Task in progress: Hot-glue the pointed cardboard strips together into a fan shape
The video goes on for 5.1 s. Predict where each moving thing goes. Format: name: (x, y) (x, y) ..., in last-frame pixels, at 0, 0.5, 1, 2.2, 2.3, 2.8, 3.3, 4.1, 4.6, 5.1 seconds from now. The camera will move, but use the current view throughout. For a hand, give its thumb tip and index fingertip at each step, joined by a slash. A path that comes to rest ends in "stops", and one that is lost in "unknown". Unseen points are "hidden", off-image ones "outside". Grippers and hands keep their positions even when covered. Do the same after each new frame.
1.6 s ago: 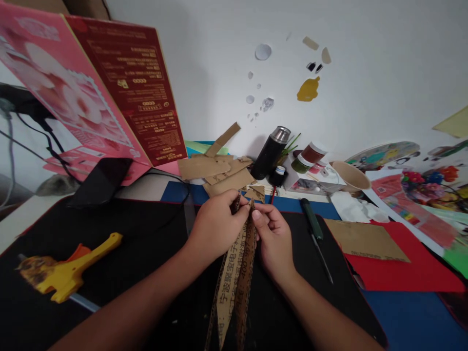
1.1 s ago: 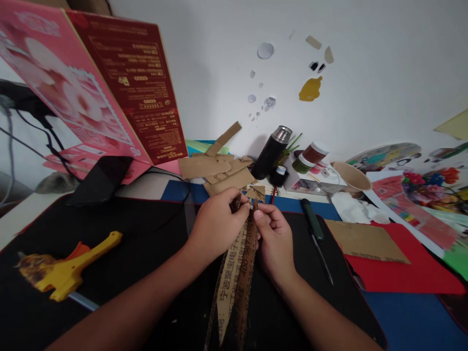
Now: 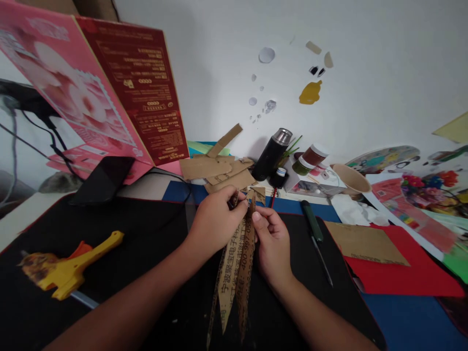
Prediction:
pointed cardboard strip assembly: (235, 263) (235, 262) (236, 261) (237, 263) (237, 264) (241, 262) (245, 262) (242, 261) (231, 236) (245, 227)
left hand: (244, 202)/(246, 203) (245, 202)/(247, 205) (246, 203)/(248, 205) (247, 206)/(248, 208) (248, 207)/(249, 210) (253, 207)/(253, 208) (255, 208)/(254, 211) (253, 207)/(252, 209) (239, 185)/(237, 189) (263, 220)/(266, 197)
right hand: (254, 213)/(253, 212) (254, 213)/(251, 213) (255, 212)/(251, 213) (258, 212)/(255, 206) (258, 212)/(255, 208) (260, 211)/(255, 207) (261, 211)/(256, 207) (260, 211)/(254, 207) (245, 218)/(239, 224) (259, 208)/(255, 219)

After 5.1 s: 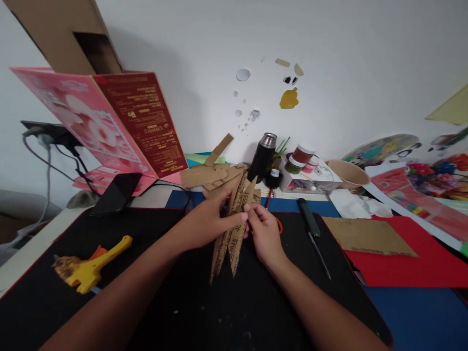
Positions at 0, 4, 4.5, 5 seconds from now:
pointed cardboard strip assembly: (233, 222) outside (207, 202) (184, 225)
yellow hot glue gun: (86, 272) (156, 238) (241, 214) (249, 212)
left hand: (246, 214)/(250, 195) (243, 323)/outside (211, 180)/(216, 175) (190, 202)/(198, 208)
right hand: (246, 205)/(244, 216) (156, 243)/(136, 256) (237, 212)/(225, 217) (241, 210)/(231, 217)

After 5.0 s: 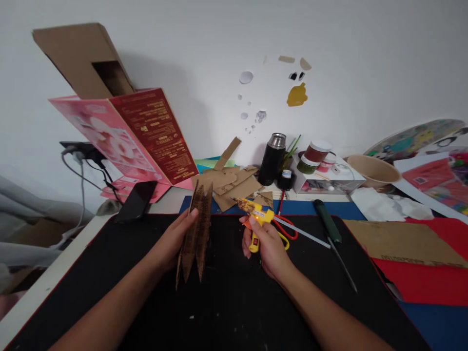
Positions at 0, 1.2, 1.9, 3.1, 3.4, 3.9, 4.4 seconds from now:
pointed cardboard strip assembly: (195, 231) (182, 237) (183, 239) stops
yellow hot glue gun: (259, 217) (219, 203) (223, 210) stops
left hand: (200, 209)/(209, 214) (180, 213)/(197, 219) (184, 214)/(198, 215) (179, 213)/(200, 225) stops
right hand: (250, 216)/(241, 222) (209, 207)/(208, 219) (212, 215)/(218, 237) (206, 216)/(208, 228) (206, 215)/(207, 225) (208, 215)/(209, 229) (208, 215)/(208, 229)

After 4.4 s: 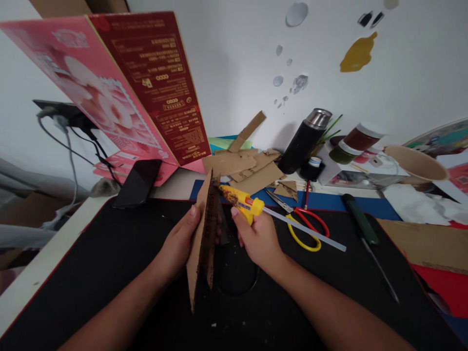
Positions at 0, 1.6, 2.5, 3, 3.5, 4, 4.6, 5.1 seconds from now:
yellow hot glue gun: (244, 203) (246, 200) (249, 198) (250, 197) (250, 196) (250, 194) (252, 193) (253, 191)
right hand: (232, 208)/(229, 222) (234, 205)/(230, 219) (237, 202)/(234, 222) (237, 201)/(235, 220) (239, 200)/(239, 222) (238, 198)/(243, 223) (240, 198)/(244, 223) (241, 195)/(245, 220)

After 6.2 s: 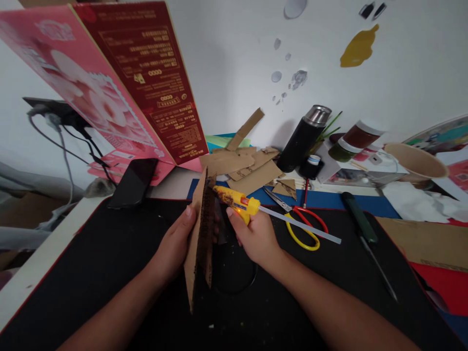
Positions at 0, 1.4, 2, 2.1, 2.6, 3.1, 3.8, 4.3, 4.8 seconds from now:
pointed cardboard strip assembly: (201, 236) (202, 236) (201, 237) (201, 237) (201, 236) (61, 201) outside (105, 302) (255, 254)
yellow hot glue gun: (240, 203) (243, 200) (246, 197) (247, 197) (249, 195) (221, 202) (182, 213) (195, 231) (180, 231)
left hand: (194, 203)/(215, 216) (196, 204)/(213, 215) (198, 205)/(214, 218) (198, 205)/(214, 218) (196, 204)/(216, 218) outside/(95, 154) unknown
right hand: (228, 209)/(228, 225) (230, 206)/(225, 217) (233, 203)/(230, 217) (234, 203)/(232, 218) (237, 199)/(240, 223) unknown

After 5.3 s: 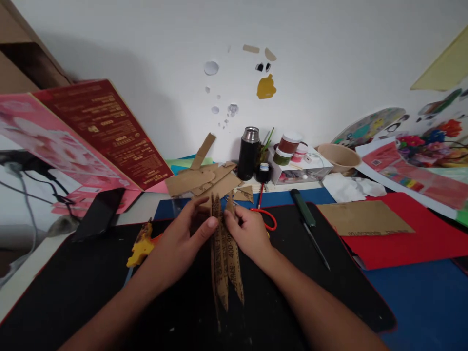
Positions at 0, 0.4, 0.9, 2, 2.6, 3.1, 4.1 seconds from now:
pointed cardboard strip assembly: (224, 253) (219, 255) (220, 253) (216, 253) (214, 259) (206, 253) (199, 254)
left hand: (219, 218)/(216, 201) (206, 216)/(206, 210) (214, 211)/(211, 212) (215, 207)/(214, 214) (211, 204)/(210, 210) (204, 197)/(202, 203) (201, 198)/(202, 203)
right hand: (226, 212)/(236, 227) (220, 217)/(229, 230) (228, 211)/(228, 217) (226, 212)/(227, 210) (223, 206)/(225, 203) (214, 199)/(216, 197) (208, 201)/(212, 201)

